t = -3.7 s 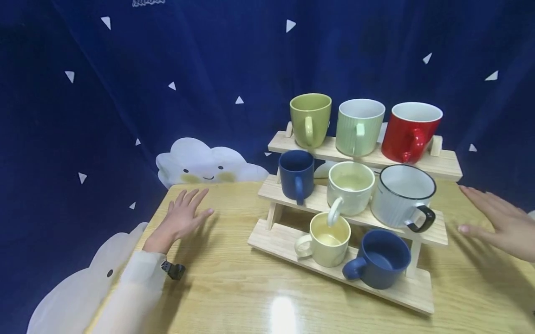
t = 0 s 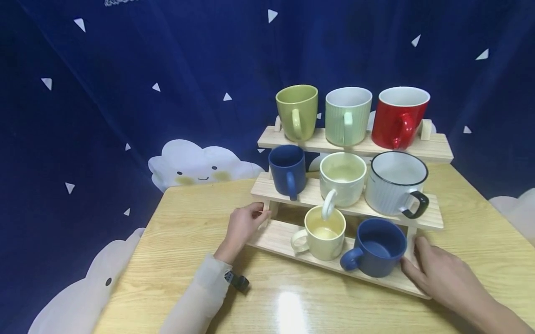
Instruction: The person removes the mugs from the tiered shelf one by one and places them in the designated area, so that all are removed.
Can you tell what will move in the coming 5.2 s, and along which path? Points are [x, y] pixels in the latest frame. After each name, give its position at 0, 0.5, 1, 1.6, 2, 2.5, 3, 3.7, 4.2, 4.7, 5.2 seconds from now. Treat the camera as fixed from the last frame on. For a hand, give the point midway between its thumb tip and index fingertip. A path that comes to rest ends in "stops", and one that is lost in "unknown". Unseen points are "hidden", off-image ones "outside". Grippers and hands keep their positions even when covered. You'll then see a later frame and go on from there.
wooden tiered shelf: [351, 209] [350, 210] [338, 208] [334, 204] stops
left hand: [271, 208] [271, 211] [263, 217] [262, 217] [262, 216] [263, 215] [264, 221] [282, 245] stops
right hand: [409, 254] [409, 253] [403, 241] [403, 236] [401, 236] [399, 235] [400, 236] [400, 238] [401, 238] [416, 239] [434, 198]

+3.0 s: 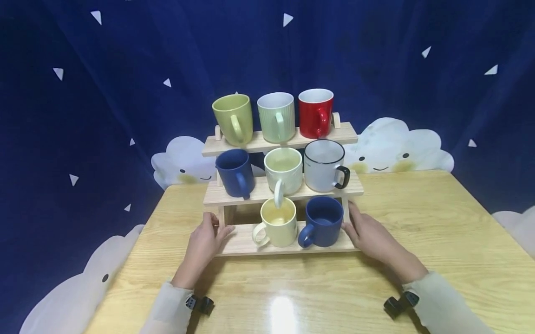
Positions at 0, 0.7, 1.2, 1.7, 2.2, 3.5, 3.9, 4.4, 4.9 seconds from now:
left hand: [228, 223] [248, 241] stops
right hand: [345, 212] [345, 213] [346, 213] [356, 210] [362, 173] [326, 125] [326, 123] [332, 121] [343, 115]

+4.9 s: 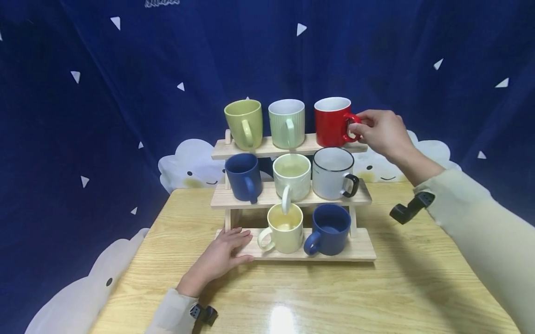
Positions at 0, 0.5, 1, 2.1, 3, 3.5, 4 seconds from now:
red mug: [333, 122] [353, 114] [385, 115] [443, 160] [442, 183] stops
right hand: [354, 124] [378, 116] [413, 120] [467, 164] [467, 188] unknown

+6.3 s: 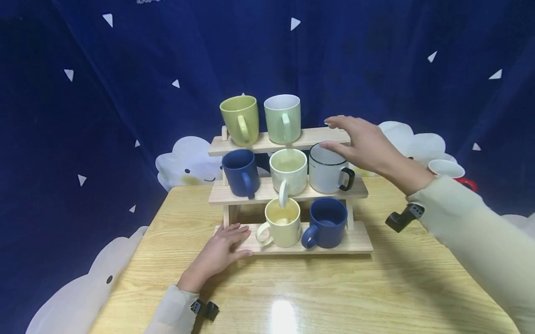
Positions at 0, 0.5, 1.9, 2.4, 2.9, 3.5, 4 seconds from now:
mint green mug: [283, 119] [283, 119] [285, 119] [292, 119] [302, 119] [331, 108] [360, 107]
right hand: [325, 133] [301, 129] [302, 122] [314, 115] [330, 114] [360, 106] [393, 107]

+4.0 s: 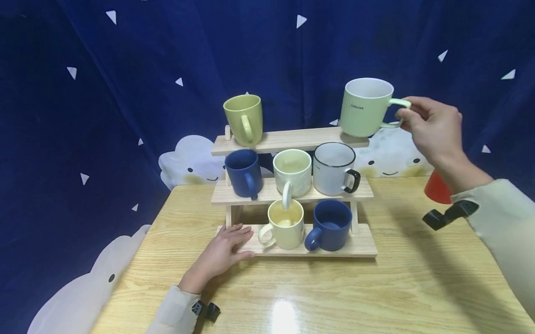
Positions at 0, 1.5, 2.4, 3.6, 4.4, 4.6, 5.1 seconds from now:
mint green mug: [366, 108] [425, 160] [419, 183] [422, 185] [423, 184] [425, 183] [415, 189]
right hand: [401, 107] [459, 165] [448, 189] [446, 194] [450, 192] [451, 193] [459, 186]

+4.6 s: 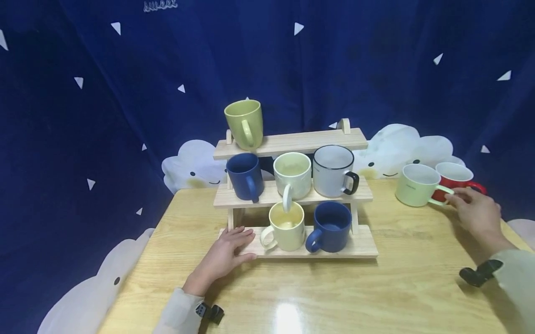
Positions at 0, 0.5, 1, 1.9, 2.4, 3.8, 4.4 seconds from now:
mint green mug: [417, 185] [404, 190] stops
right hand: [451, 193] [458, 186] [431, 162] [367, 141] [327, 137] [254, 133] [249, 136]

